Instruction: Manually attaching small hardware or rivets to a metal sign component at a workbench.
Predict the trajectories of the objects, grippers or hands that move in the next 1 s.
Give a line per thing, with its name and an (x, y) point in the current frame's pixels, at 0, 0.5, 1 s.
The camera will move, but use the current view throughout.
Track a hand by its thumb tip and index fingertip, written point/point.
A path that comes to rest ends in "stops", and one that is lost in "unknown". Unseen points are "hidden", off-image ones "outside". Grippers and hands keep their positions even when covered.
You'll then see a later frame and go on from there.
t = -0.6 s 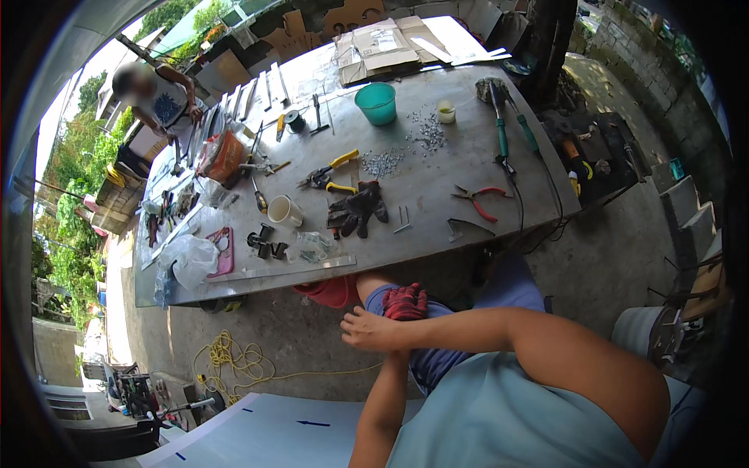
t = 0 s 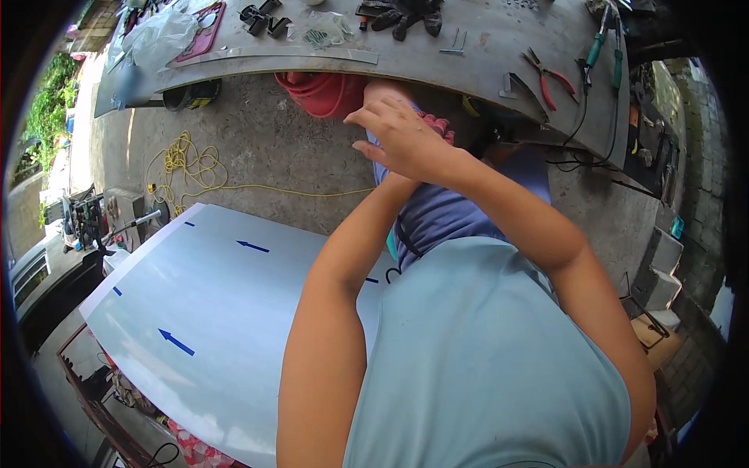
right hand: (359, 147)/(351, 122) (344, 178)/(342, 165) (353, 169)/(352, 160)

